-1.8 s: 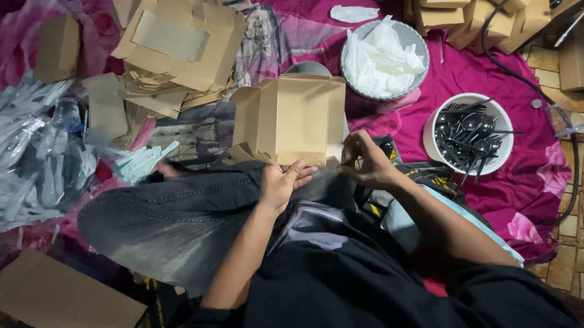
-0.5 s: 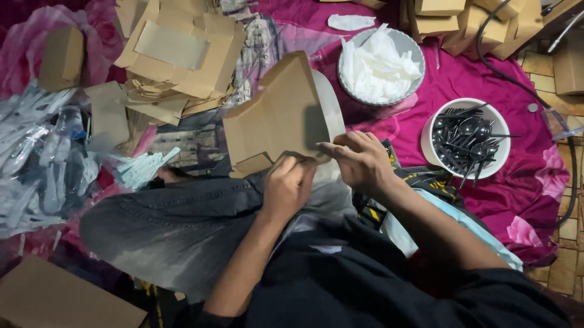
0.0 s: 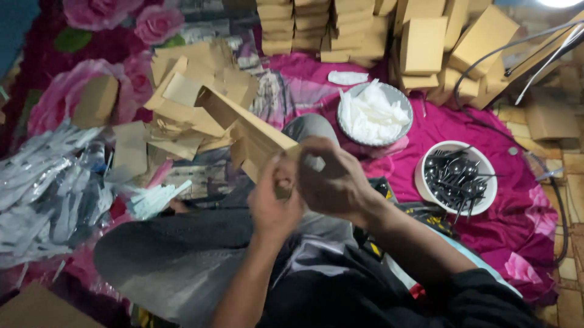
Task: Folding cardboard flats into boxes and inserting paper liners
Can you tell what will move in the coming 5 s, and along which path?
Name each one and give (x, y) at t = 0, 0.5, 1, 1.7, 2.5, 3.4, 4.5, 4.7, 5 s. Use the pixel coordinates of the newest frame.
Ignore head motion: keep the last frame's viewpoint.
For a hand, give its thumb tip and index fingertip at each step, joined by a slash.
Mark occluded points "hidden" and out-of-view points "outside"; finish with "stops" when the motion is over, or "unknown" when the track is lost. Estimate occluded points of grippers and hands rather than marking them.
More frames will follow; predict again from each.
brown cardboard box blank: (251, 135) (210, 183) (216, 197) (217, 198) (221, 194) (225, 184) (234, 167) stops
left hand: (295, 186)/(278, 153) (211, 196)/(214, 175) (177, 193)/(173, 188) (188, 187)/(161, 185) (172, 187)/(167, 179) (197, 180)/(197, 176) (267, 188)/(263, 189) stops
right hand: (296, 172)/(290, 159) (259, 220)/(243, 217) (271, 204)/(270, 210) (272, 205)/(270, 200) (275, 200)/(275, 197) (277, 204)/(277, 201) (291, 184)/(287, 178) (283, 188)/(282, 179) (292, 182)/(290, 180)

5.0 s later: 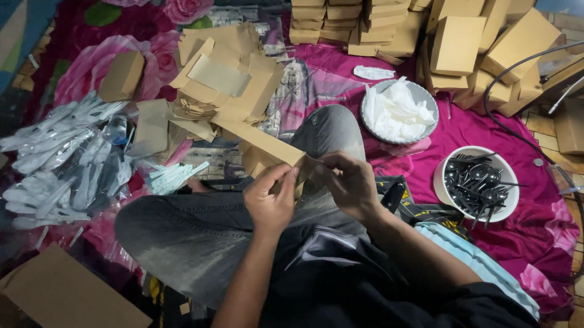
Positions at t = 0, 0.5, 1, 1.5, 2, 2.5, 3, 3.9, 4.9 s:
brown cardboard box blank: (263, 149) (266, 146) (257, 154) (262, 148) (262, 148) (271, 149) (334, 209) (304, 205) (249, 145)
left hand: (296, 167)/(293, 168) (300, 170)/(295, 167) (302, 177)/(300, 173) (304, 179)/(302, 171) (293, 183)/(299, 180) (298, 187)/(302, 187) (329, 274)/(326, 277) (329, 269)/(330, 274) (289, 159)/(284, 155)
right hand: (320, 168)/(318, 165) (316, 167)/(315, 169) (308, 176)/(310, 168) (308, 176)/(314, 173) (310, 182)/(311, 179) (347, 175)/(342, 165) (390, 195)/(406, 181) (330, 273)/(316, 242) (301, 157)/(302, 153)

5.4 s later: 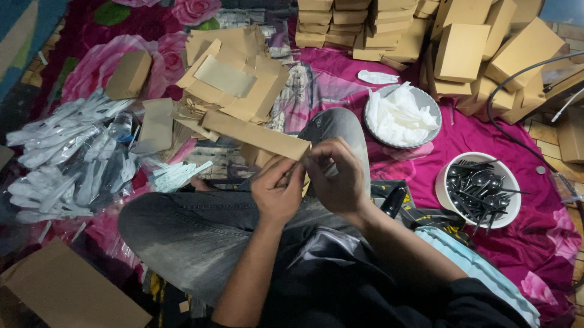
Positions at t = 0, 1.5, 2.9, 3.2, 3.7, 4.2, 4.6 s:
brown cardboard box blank: (257, 138) (252, 141) (244, 150) (271, 130) (278, 136) (278, 140) (285, 144)
left hand: (301, 161)/(299, 152) (296, 174)/(294, 173) (290, 171)/(287, 161) (296, 181)/(287, 161) (291, 170)/(283, 164) (297, 172)/(290, 170) (288, 167)/(283, 166)
right hand: (307, 155)/(310, 159) (301, 165)/(309, 171) (301, 168)/(298, 165) (302, 170)/(312, 162) (302, 175)/(302, 156) stops

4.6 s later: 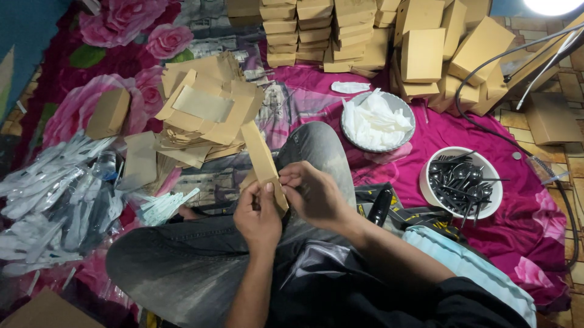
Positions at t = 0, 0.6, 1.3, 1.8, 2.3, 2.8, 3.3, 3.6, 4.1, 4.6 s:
brown cardboard box blank: (262, 162) (256, 163) (261, 169) (253, 165) (291, 172) (263, 164) (221, 177) (201, 183) (237, 176) (257, 175)
left hand: (269, 184)/(264, 183) (273, 186)/(273, 188) (271, 186)/(275, 189) (283, 188)/(278, 187) (329, 218)/(329, 217) (270, 212)/(272, 209) (258, 214)/(236, 200) (259, 214)/(242, 203) (295, 216)/(276, 197) (271, 219)/(262, 222)
right hand: (282, 187)/(280, 172) (282, 188)/(281, 173) (277, 192)/(281, 173) (286, 191)/(286, 169) (325, 151)/(333, 138) (301, 181)/(305, 157) (265, 215)/(266, 194) (256, 225)/(252, 206) (284, 203)/(281, 197) (288, 207)/(290, 190)

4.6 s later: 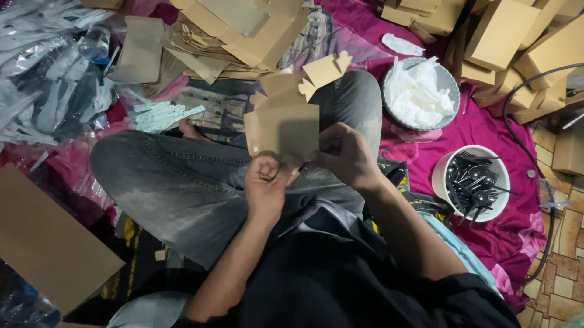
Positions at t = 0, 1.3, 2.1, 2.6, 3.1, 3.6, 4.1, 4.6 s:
brown cardboard box blank: (287, 114) (302, 106) (310, 111) (309, 112) (310, 112) (309, 113) (315, 112) (314, 114)
left hand: (287, 166)/(276, 166) (326, 183)/(325, 166) (329, 189)/(326, 167) (333, 187)/(328, 164) (329, 184)/(325, 165) (329, 185)/(322, 167) (328, 183)/(323, 168) (329, 185)/(333, 175)
right hand: (313, 159)/(319, 141) (340, 180)/(349, 168) (341, 180)/(349, 175) (339, 182)/(344, 176) (339, 183)/(345, 174) (339, 185)/(345, 176) (340, 185)/(342, 173) (338, 192)/(341, 175)

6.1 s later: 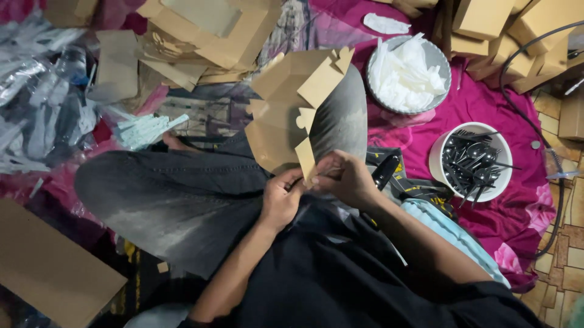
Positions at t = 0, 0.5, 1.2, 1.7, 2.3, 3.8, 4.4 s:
brown cardboard box blank: (290, 109) (275, 112) (266, 110) (271, 117) (269, 122) (221, 161) (227, 156)
left hand: (309, 179)/(314, 172) (301, 177)/(303, 174) (302, 177)/(304, 173) (301, 182)/(303, 180) (303, 181)/(296, 182) (266, 197)/(255, 191) (270, 185)/(260, 176)
right hand: (307, 182)/(312, 170) (303, 183)/(310, 167) (310, 177)/(309, 162) (306, 179)/(311, 165) (301, 184)/(300, 172) (278, 200)/(281, 196) (287, 183)/(291, 185)

